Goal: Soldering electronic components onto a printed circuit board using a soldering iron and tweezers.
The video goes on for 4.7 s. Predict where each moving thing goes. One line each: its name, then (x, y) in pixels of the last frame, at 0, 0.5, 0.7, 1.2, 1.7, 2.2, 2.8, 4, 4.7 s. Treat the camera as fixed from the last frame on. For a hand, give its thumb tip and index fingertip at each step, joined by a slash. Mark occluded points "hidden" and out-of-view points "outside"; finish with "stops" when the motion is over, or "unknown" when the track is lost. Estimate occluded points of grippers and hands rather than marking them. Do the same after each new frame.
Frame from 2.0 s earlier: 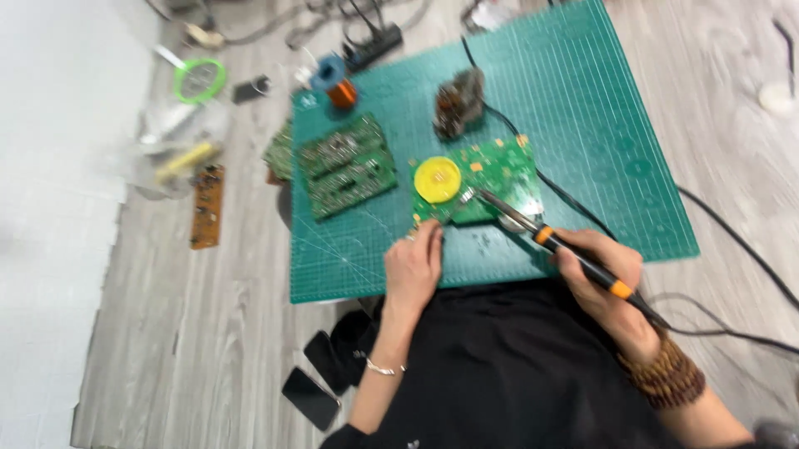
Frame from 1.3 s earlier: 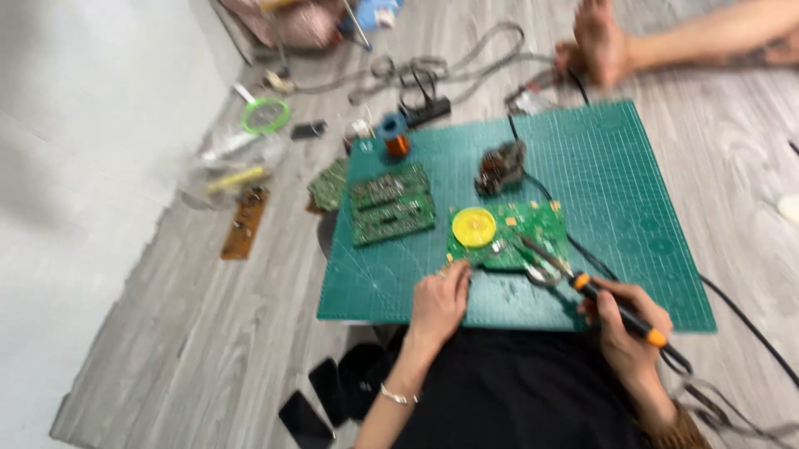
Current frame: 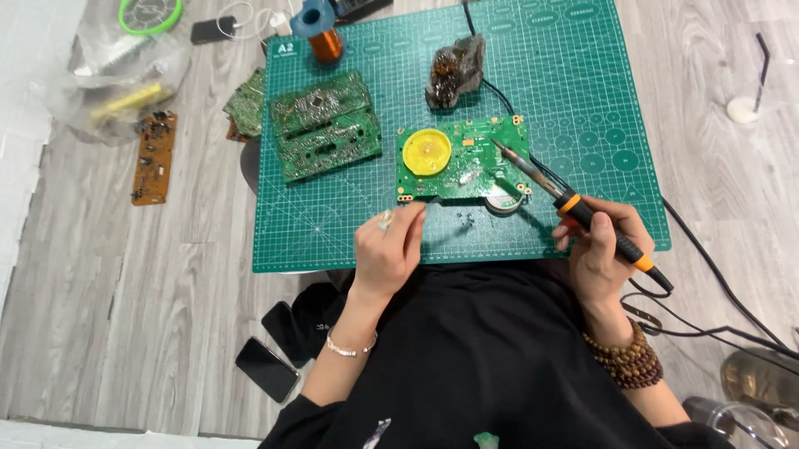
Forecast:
black and orange soldering iron: (582, 213) (558, 228) (557, 229) (554, 230) (555, 230) (545, 240) (545, 237) (551, 233) (547, 239)
right hand: (604, 214)/(585, 200) (570, 227)/(560, 214) (568, 229)/(558, 217) (564, 229)/(555, 216) (563, 229)/(555, 217) (543, 236)/(542, 225) (545, 234)/(541, 224) (549, 229)/(546, 221) (542, 234)/(542, 225)

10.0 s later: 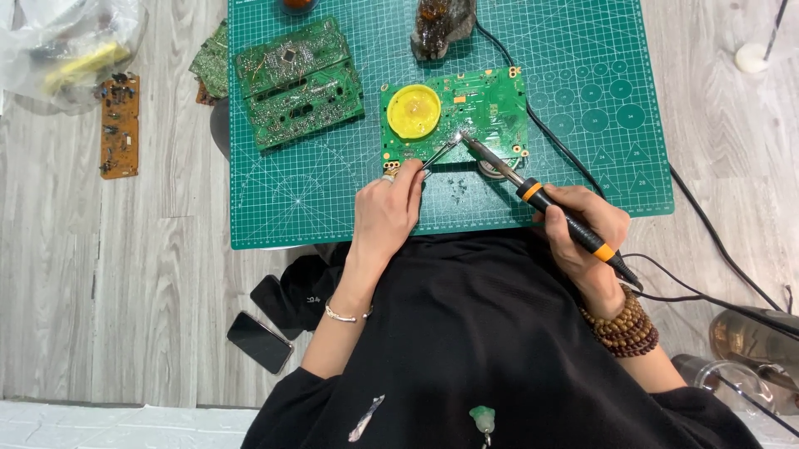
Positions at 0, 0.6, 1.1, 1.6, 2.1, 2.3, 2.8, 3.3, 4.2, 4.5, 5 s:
black and orange soldering iron: (549, 208) (552, 203) (552, 204) (553, 206) (553, 207) (557, 208) (557, 215) (547, 219) (547, 220) (550, 218) (569, 203)
right hand: (548, 205)/(546, 194) (553, 201)/(549, 191) (554, 200)/(550, 191) (553, 203)/(549, 194) (556, 203)/(551, 194) (564, 204)/(557, 194) (561, 213)/(555, 203) (545, 217)/(542, 205) (549, 217)/(544, 205) (556, 217)/(550, 206) (588, 205)/(572, 195)

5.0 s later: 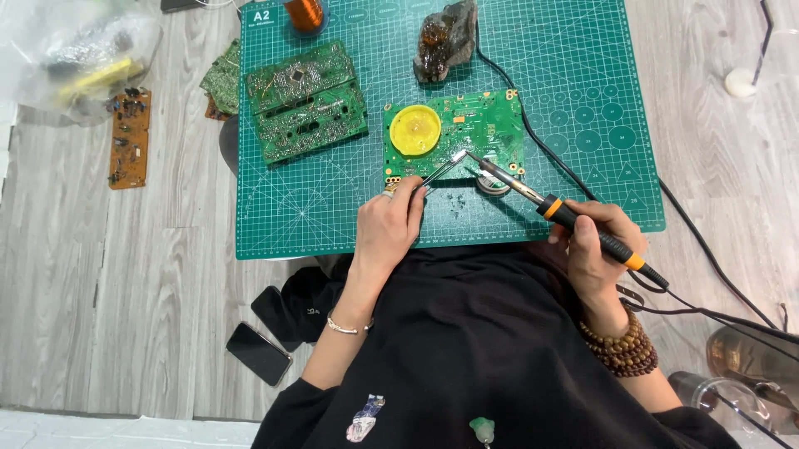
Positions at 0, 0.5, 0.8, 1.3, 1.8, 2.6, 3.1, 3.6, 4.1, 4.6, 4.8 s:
metal tweezers: (436, 173) (432, 174) (432, 174) (419, 176) (417, 168) (425, 171) (421, 172) (417, 166) (421, 174) (409, 169) (411, 166)
small silver electronic component: (458, 156) (457, 156) (456, 157) (450, 157) (450, 157) (451, 156) (447, 154) (439, 151) stops
left hand: (422, 189)/(421, 183) (414, 186)/(418, 190) (414, 185)/(418, 190) (404, 185)/(414, 193) (398, 178)/(402, 176) (410, 183)/(413, 179) (402, 179)/(407, 183) (401, 183)/(403, 176) (402, 183)/(407, 185) (388, 183)/(394, 181) (390, 176)/(398, 172)

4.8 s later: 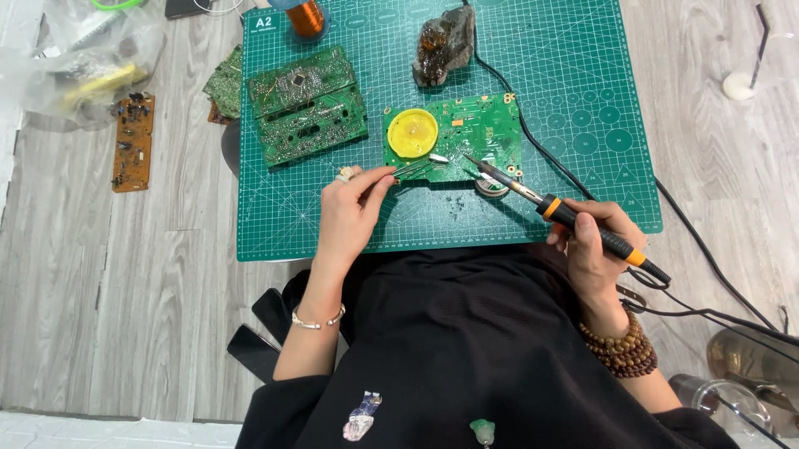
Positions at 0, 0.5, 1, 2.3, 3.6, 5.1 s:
black and orange soldering iron: (567, 217) (567, 216) (569, 216) (534, 214) (532, 216) (549, 223)
metal tweezers: (409, 167) (410, 158) (410, 158) (414, 175) (417, 173) (436, 175)
small silver electronic component: (438, 158) (438, 158) (439, 159) (435, 160) (433, 159) (454, 162)
left hand: (389, 177)/(397, 174) (388, 162)/(397, 162) (387, 154)/(394, 157) (401, 189)/(402, 180) (405, 189)/(411, 173) (422, 187)/(429, 178)
right hand: (585, 214)/(570, 206) (587, 214)/(570, 207) (587, 214)/(571, 206) (542, 213)/(533, 201) (537, 216)/(533, 201) (554, 222)/(549, 207)

